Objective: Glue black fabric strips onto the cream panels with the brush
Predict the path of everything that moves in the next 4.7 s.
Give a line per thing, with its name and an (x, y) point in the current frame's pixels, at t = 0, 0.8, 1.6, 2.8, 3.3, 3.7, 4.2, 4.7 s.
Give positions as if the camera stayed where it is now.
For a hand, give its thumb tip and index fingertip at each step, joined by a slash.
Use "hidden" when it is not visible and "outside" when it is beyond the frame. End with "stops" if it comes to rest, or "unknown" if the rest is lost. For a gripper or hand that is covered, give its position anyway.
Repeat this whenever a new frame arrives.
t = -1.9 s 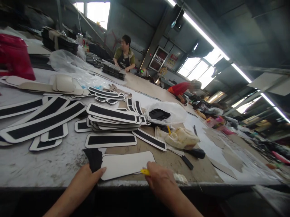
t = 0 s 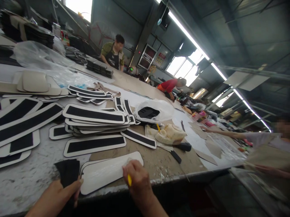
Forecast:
yellow-handled glue brush: (129, 175) (151, 166) hidden (116, 194) (137, 167) (102, 160) (102, 161) (94, 162)
bunch of black fabric strips: (68, 173) (59, 174) hidden (84, 199) outside (60, 176) (73, 165) (70, 159)
black fabric strip: hidden hidden hidden (100, 201) (127, 180) (113, 176) (116, 173) (108, 175)
left hand: (84, 178)/(75, 200) (81, 172)/(72, 185) unknown
right hand: (128, 168)/(126, 175) (147, 160)/(144, 163) unknown

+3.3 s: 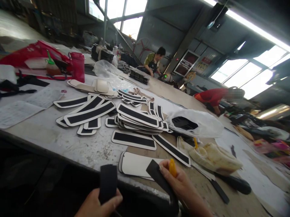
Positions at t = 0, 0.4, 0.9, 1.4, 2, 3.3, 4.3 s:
yellow-handled glue brush: (174, 173) (139, 153) (137, 154) (132, 152) (130, 152) (172, 167) (168, 163)
bunch of black fabric strips: (108, 183) (113, 152) (119, 148) (119, 143) (114, 144) (111, 146) (113, 148)
black fabric strip: (162, 181) (147, 171) (148, 171) (141, 169) (140, 170) (140, 164) (139, 164)
left hand: (122, 194)/(119, 199) (127, 158)/(123, 165) (130, 157)/(126, 160) (124, 155)/(121, 160) (124, 154)/(121, 161) (121, 155)/(111, 166) (122, 157)/(111, 170)
right hand: (159, 166)/(159, 172) (134, 159)/(134, 161) (135, 157)/(134, 160) (130, 158)/(130, 159) (129, 160)/(129, 159) (166, 171)/(166, 173) (163, 166)/(166, 170)

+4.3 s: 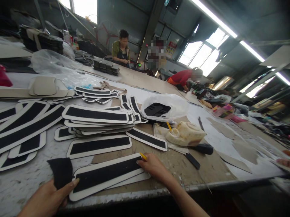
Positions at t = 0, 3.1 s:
yellow-handled glue brush: (145, 158) (139, 174)
bunch of black fabric strips: (62, 172) outside
cream panel: (108, 176) (57, 212)
black fabric strip: (108, 175) (80, 195)
left hand: (80, 177)/(61, 205) (24, 201)/(34, 193)
right hand: (140, 163)/(142, 166) (124, 171)/(128, 177)

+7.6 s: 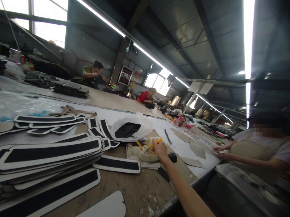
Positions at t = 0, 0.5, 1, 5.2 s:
yellow-handled glue brush: (156, 143) (160, 155) outside outside
right hand: (153, 139)/(153, 142) (161, 147)/(163, 153) outside outside

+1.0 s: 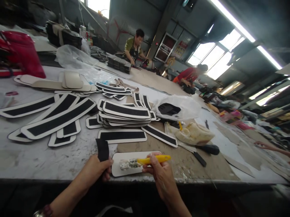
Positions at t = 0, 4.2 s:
yellow-handled glue brush: (144, 161) (140, 155)
bunch of black fabric strips: (103, 151) (87, 163)
left hand: (116, 159)/(112, 166) (105, 163)/(104, 171)
right hand: (151, 155)/(149, 157) (134, 163)/(142, 165)

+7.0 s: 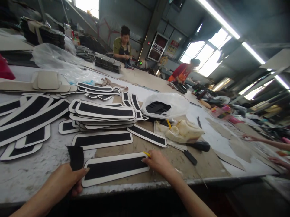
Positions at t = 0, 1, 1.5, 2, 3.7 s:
yellow-handled glue brush: (149, 156) (150, 155) (150, 154) (153, 152) (139, 136)
bunch of black fabric strips: (76, 159) (74, 159) (74, 160) (73, 160) (32, 139)
cream panel: (116, 169) (115, 170) (114, 169) (115, 168) (106, 111)
black fabric strip: (116, 168) (115, 168) (114, 167) (115, 167) (106, 111)
left hand: (91, 167)/(79, 187) (88, 168)/(77, 184) (89, 169)/(77, 186) (89, 168)/(78, 187) (60, 138)/(51, 152)
right hand: (145, 159)/(148, 160) (143, 158)/(146, 161) (144, 157)/(147, 160) (144, 151)/(148, 158) (138, 137)/(137, 141)

